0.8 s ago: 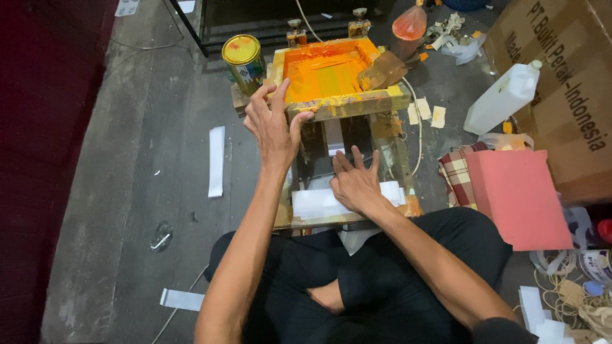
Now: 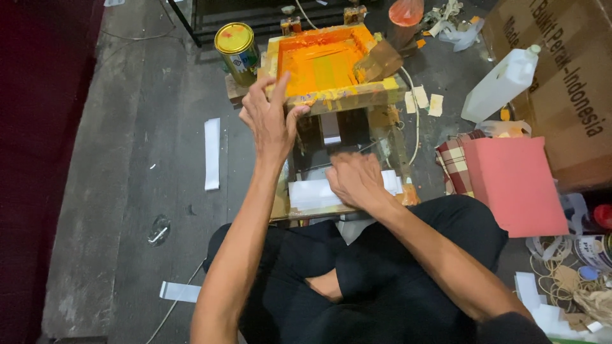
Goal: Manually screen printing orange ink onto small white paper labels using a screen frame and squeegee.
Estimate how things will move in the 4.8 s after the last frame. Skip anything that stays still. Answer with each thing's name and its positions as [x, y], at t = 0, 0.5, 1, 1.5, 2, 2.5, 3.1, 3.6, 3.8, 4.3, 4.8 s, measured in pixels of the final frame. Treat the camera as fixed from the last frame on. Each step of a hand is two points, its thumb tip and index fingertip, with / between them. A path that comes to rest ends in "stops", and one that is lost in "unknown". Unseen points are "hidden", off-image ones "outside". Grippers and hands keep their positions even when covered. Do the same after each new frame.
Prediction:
wooden screen printing frame with orange ink: [327, 68] [327, 98] [325, 92] [327, 76] [325, 92] [324, 92] [330, 87] stops
brown wooden squeegee: [379, 62] [379, 62] [379, 62] [379, 62] [379, 62] [379, 62] [332, 82] [320, 56] [320, 73] [336, 125] [362, 120]
left hand: [310, 104]/[291, 75] [318, 162]/[310, 150] [317, 159]/[311, 147] [312, 125]/[305, 116] [315, 155]/[310, 143] [314, 163]/[310, 147] [324, 105]/[310, 74] [305, 84]/[309, 75] [309, 100]/[315, 86] [321, 142]/[329, 130] [331, 140]/[340, 125]
right hand: [330, 169]/[336, 170] [355, 169]/[358, 178] [362, 151]/[354, 159] [371, 131]/[363, 120] [362, 148]/[355, 139] [367, 142]/[364, 133] [342, 101]/[344, 90] [329, 80]/[325, 63] [333, 89]/[323, 82] [346, 141]/[339, 131] [363, 128]/[353, 122]

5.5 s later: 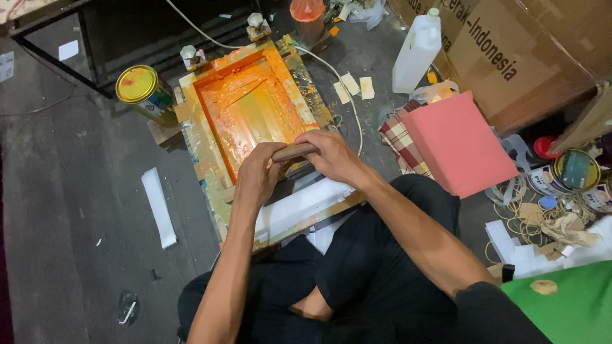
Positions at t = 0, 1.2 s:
brown wooden squeegee: [293, 153] [145, 72]
left hand: [280, 164]/[286, 147] [234, 132]/[234, 120]
right hand: [311, 152]/[294, 144] [257, 120]/[247, 117]

